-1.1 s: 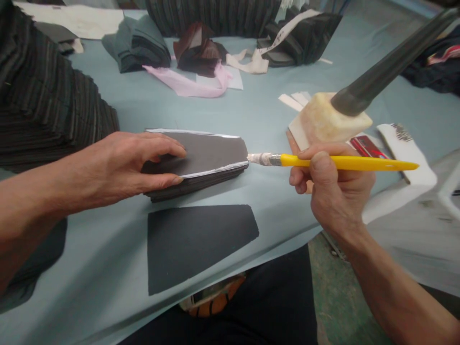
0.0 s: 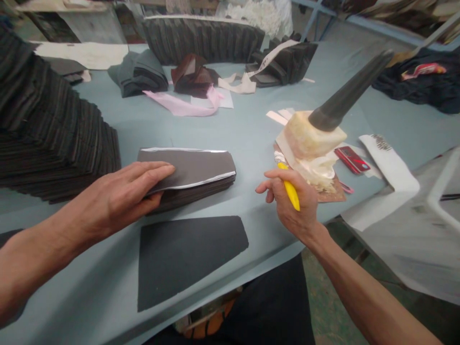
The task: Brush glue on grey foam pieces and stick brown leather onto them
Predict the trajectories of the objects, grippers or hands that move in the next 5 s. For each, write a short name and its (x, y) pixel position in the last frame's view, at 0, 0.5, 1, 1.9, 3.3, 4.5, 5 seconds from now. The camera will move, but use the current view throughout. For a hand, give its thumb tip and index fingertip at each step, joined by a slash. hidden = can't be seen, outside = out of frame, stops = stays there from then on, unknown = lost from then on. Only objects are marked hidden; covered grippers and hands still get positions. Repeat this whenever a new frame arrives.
yellow-handled glue brush: (288, 186) (303, 175) (375, 248) (294, 252) (259, 232) (260, 234) (259, 236)
grey foam piece: (187, 169) (182, 155) (162, 286) (177, 273) (194, 248) stops
left hand: (157, 192)/(172, 174) (131, 189)/(137, 182) (80, 344)/(98, 317) (107, 311)/(99, 303) (150, 256)/(140, 274) (149, 259)/(137, 274) (151, 260)/(140, 274)
right hand: (271, 180)/(263, 178) (265, 181)/(273, 179) (264, 298)/outside (248, 246)/(272, 250) (237, 237)/(251, 238) (239, 238)/(254, 240) (239, 241)/(252, 244)

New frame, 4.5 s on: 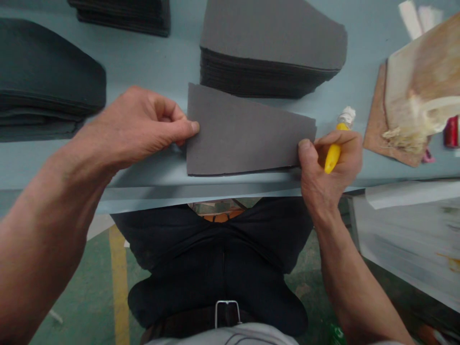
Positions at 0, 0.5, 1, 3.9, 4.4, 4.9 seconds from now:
yellow-handled glue brush: (339, 141) (338, 142) (337, 141) (328, 127) (325, 125) (333, 132)
grey foam piece: (249, 135) (249, 138) (248, 140) (248, 142) (242, 140) (238, 144)
right hand: (303, 142)/(318, 150) (302, 145)/(316, 152) (301, 146)/(313, 152) (291, 155)/(300, 148) (293, 155)/(291, 151) (296, 155)/(291, 155)

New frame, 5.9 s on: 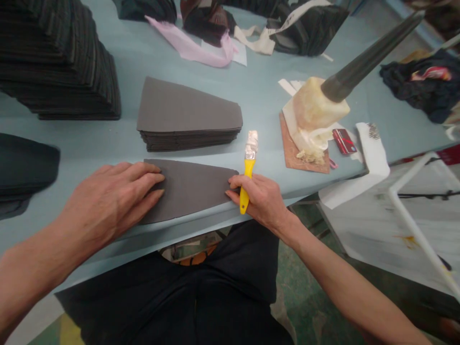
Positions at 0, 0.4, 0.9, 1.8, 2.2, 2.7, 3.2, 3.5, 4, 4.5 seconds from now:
yellow-handled glue brush: (249, 172) (249, 170) (239, 173) (239, 173) (240, 173) (246, 166) (247, 181) (247, 180) (239, 206) (245, 194)
grey foam piece: (187, 189) (188, 188) (185, 189) (190, 186) (190, 188) (189, 188) (190, 203) (189, 205) (191, 208) (185, 206)
left hand: (161, 193)/(161, 184) (162, 197)/(161, 183) (164, 198)/(164, 184) (191, 194)/(191, 178) (182, 197)/(182, 181) (182, 194)/(183, 180) (191, 231)/(185, 196) (174, 231)/(184, 208) (167, 233)/(182, 213) (149, 232)/(163, 213)
right hand: (229, 191)/(231, 190) (230, 192)/(232, 190) (221, 190)/(222, 190) (220, 187)/(221, 189) (224, 186)/(224, 190) (226, 182)/(228, 180) (224, 199)/(227, 197) (224, 198)/(229, 196) (218, 223)/(221, 223) (231, 206)/(224, 213)

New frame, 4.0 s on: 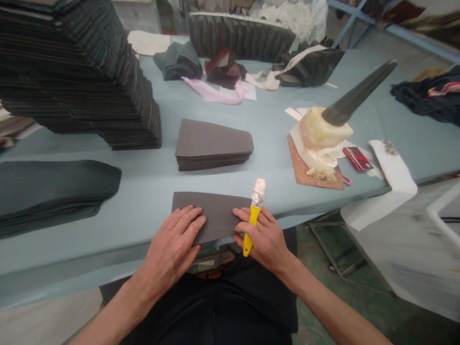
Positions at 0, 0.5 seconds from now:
yellow-handled glue brush: (254, 216) (259, 204)
left hand: (192, 237)/(205, 220) (179, 234)/(190, 219)
right hand: (235, 230)/(237, 230) (246, 215)/(241, 220)

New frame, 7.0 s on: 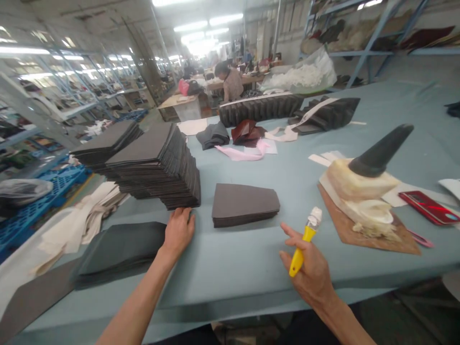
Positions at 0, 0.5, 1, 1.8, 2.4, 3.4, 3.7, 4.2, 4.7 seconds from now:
yellow-handled glue brush: (306, 241) (305, 245) (304, 244) (305, 246) (306, 247) (301, 245) (300, 245) (302, 241) (315, 210)
left hand: (197, 216)/(192, 209) (194, 212)/(187, 206) (193, 208)/(185, 202) (194, 208)/(187, 203) (194, 199)/(187, 195) (194, 192)/(187, 187) (193, 191)/(186, 186) (199, 204)/(194, 198) (207, 195)/(203, 195)
right hand: (281, 249)/(284, 246) (281, 253)/(285, 249) (280, 254)/(284, 249) (278, 257)/(286, 249) (279, 257)/(286, 250) (276, 255)/(282, 247) (276, 253)/(282, 246) (279, 250)/(282, 244) (286, 215)/(296, 209)

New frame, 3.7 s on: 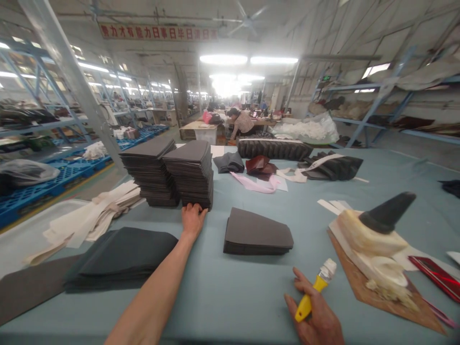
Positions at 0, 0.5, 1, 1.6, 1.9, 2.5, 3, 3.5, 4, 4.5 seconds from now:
yellow-handled glue brush: (316, 289) (319, 286) (334, 254) (301, 222) (299, 222) (295, 224) (305, 255) (309, 263) (309, 267) (347, 251)
short stack of grey foam pieces: (257, 233) (257, 233) (257, 233) (257, 231) (258, 230) (258, 232) (260, 270) (261, 279) (260, 283) (268, 278)
left hand: (206, 208)/(200, 201) (211, 222)/(206, 215) (223, 215)/(218, 214) (243, 212)/(238, 202) (243, 213)/(241, 206) (243, 216)/(242, 210) (241, 245)/(238, 236) (242, 253)/(237, 240) (241, 254)/(235, 242) (253, 277)/(257, 266)
right hand: (289, 294)/(295, 287) (292, 291)/(297, 284) (303, 252)/(313, 248) (287, 224)/(292, 219) (287, 225)/(291, 219) (285, 229)/(289, 221) (293, 264)/(297, 255) (296, 274)/(301, 264) (296, 275)/(300, 266) (347, 245)/(332, 244)

